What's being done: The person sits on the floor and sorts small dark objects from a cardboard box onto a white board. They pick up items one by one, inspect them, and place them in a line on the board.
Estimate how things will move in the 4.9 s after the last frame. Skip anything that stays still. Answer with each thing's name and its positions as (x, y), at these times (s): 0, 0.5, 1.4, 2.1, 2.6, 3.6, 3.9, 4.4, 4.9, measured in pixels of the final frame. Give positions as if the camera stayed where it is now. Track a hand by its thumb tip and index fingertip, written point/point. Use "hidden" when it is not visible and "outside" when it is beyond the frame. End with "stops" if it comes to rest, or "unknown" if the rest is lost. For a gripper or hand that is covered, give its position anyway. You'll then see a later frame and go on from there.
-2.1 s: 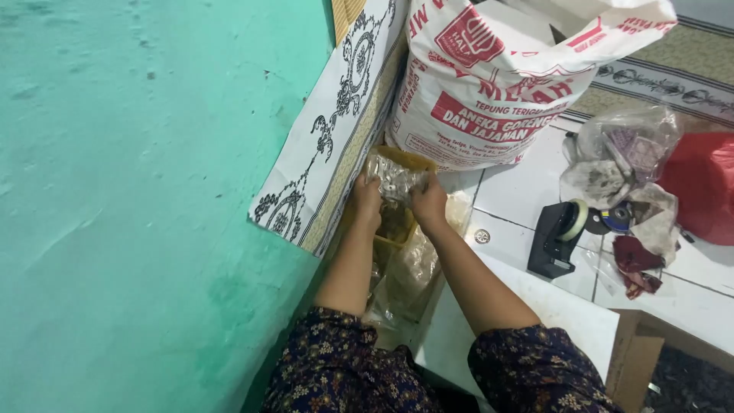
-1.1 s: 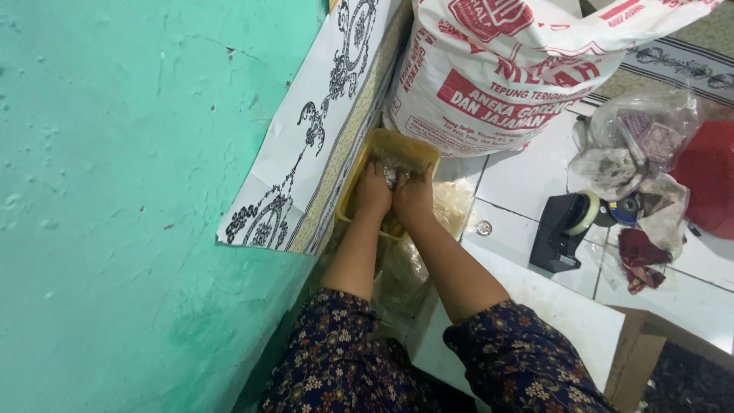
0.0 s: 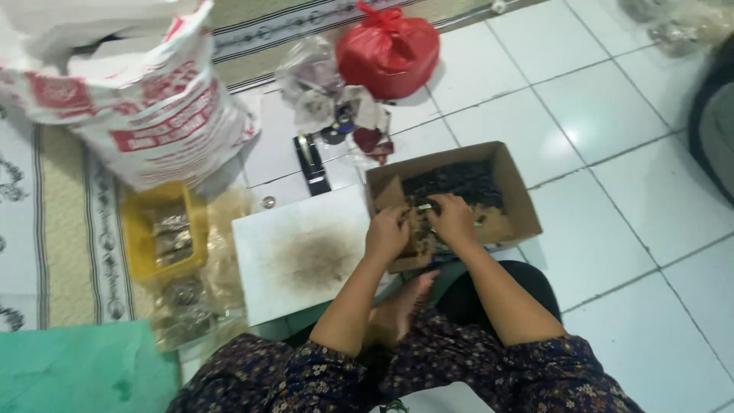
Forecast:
small dark piece: hidden hidden hidden hidden (432, 196) (433, 204) (392, 222) (367, 240) (364, 241)
left hand: (405, 223)/(406, 210) (432, 216)/(433, 208) (439, 207)/(444, 182) (427, 212)/(427, 208) (434, 196)/(429, 193) (434, 203)/(426, 197) (398, 226)/(388, 217) (365, 241)/(365, 236) (365, 244)/(366, 239)
right hand: (430, 211)/(430, 198) (465, 209)/(465, 201) (462, 193)/(470, 175) (446, 205)/(448, 192) (435, 198)/(434, 195) (444, 189)/(445, 187) (419, 201)/(421, 198) (374, 239)/(371, 230) (374, 239)/(366, 234)

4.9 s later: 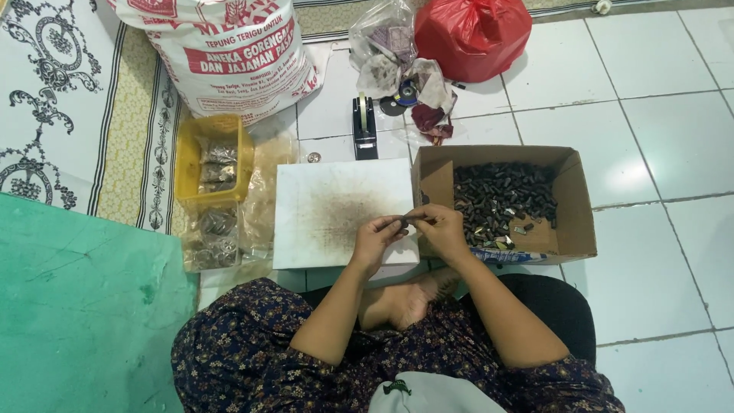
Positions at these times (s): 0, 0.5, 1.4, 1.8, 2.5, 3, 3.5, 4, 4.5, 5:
small dark piece: (403, 219) (405, 224) (352, 212) (310, 224) (319, 228) stops
small dark piece: hidden hidden hidden hidden hidden hidden hidden (485, 198) (482, 200) (470, 196)
left hand: (402, 222)/(404, 219) (403, 226)/(405, 222) (351, 214)/(353, 210) (305, 222)/(304, 217) (303, 215)/(300, 210) (440, 209)/(440, 200) (473, 206)/(472, 209) (479, 202)/(480, 197) (481, 199)/(481, 196) (468, 194)/(467, 192)
right hand: (413, 219)/(407, 212) (413, 228)/(408, 218) (352, 220)/(356, 206) (314, 229)/(312, 222) (319, 231)/(319, 223) (470, 184)/(471, 172) (487, 208)/(480, 200) (489, 201)/(492, 193) (486, 199)/(488, 196) (474, 190)/(475, 187)

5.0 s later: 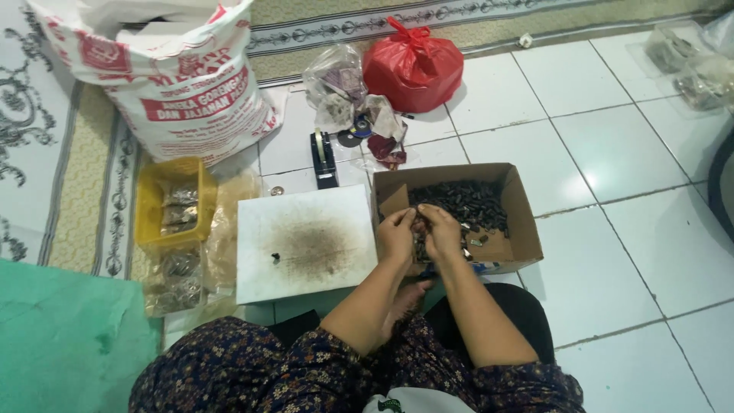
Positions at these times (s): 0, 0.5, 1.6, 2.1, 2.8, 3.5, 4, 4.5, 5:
small dark piece: (416, 212) (341, 252) (338, 268) (341, 271) (273, 242) (277, 248) stops
left hand: (413, 210)/(413, 209) (340, 257)/(339, 250) (338, 267)/(339, 263) (341, 271)/(341, 266) (259, 239)/(258, 231) (257, 232)/(254, 224) (438, 221)/(440, 215) (436, 225)/(436, 222) (433, 228)/(432, 225)
right hand: (420, 207)/(421, 204) (351, 246)/(353, 241) (339, 270)/(338, 264) (339, 272)/(343, 266) (275, 241)/(275, 235) (299, 243)/(295, 236) (457, 214)/(457, 207) (447, 215)/(445, 213) (443, 223)/(445, 225)

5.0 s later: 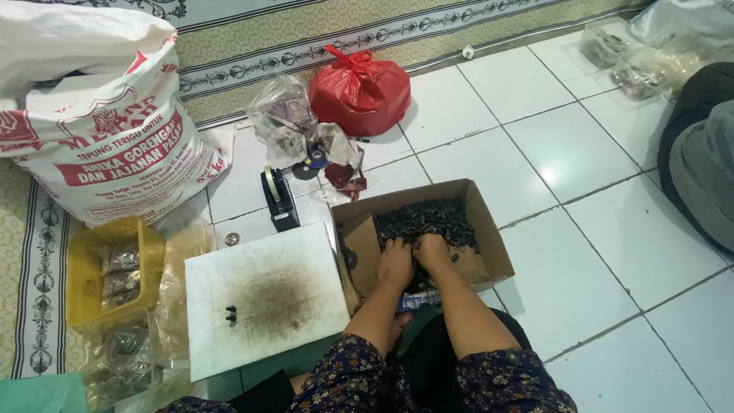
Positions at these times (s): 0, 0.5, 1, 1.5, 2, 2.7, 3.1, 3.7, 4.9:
small dark piece: hidden (409, 237) (403, 241) (411, 244) (340, 295) (289, 336) (292, 337) (303, 336) (232, 303)
left hand: (405, 258)/(405, 255) (411, 244)/(408, 232) (403, 231)/(400, 228) (410, 245)/(407, 243) (342, 298)/(338, 290) (290, 332)/(293, 323) (294, 330)/(297, 324) (302, 335)/(306, 330) (223, 297)/(228, 291)
right hand: (416, 250)/(418, 252) (412, 240)/(411, 238) (403, 248)/(406, 242) (411, 240)/(413, 236) (385, 267)/(391, 252) (291, 341)/(286, 332) (292, 342)/(283, 341) (305, 345)/(298, 335) (238, 303)/(236, 298)

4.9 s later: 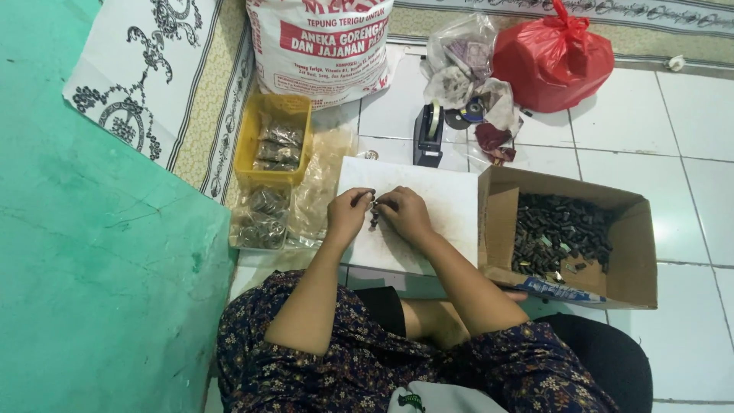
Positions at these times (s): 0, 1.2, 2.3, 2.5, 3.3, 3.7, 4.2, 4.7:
small dark piece: hidden hidden (553, 231) (551, 225) (469, 241) (466, 246) (476, 257) (465, 240)
left hand: (368, 194)/(371, 191) (546, 243)/(547, 238) (557, 231)/(549, 228) (560, 224)/(549, 220) (464, 240)/(466, 240) (459, 244)/(461, 244) (472, 255)/(469, 254) (459, 240)/(459, 240)
right hand: (380, 205)/(379, 200) (553, 249)/(551, 243) (559, 224)/(554, 223) (572, 222)/(566, 224) (482, 243)/(482, 233) (481, 251)/(477, 245) (485, 267)/(484, 257) (472, 246)/(471, 238)

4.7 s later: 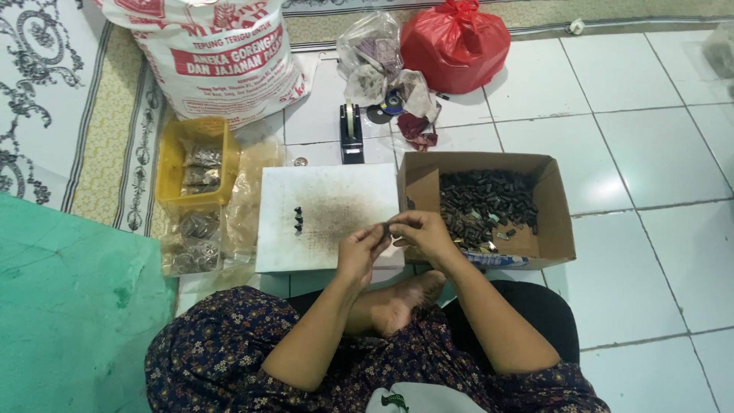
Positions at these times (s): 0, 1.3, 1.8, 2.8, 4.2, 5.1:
small dark piece: (387, 226) (296, 200) stops
small dark piece: hidden hidden hidden hidden (466, 212) (424, 211)
left hand: (382, 227)/(385, 227) (285, 193)/(285, 186) (453, 202)/(455, 197) (463, 231)/(458, 220) (466, 218)/(464, 212) (426, 217)/(417, 204)
right hand: (388, 230)/(388, 222) (309, 202)/(306, 196) (465, 199)/(464, 192) (471, 221)/(471, 227) (469, 212)/(468, 211) (458, 196)/(457, 191)

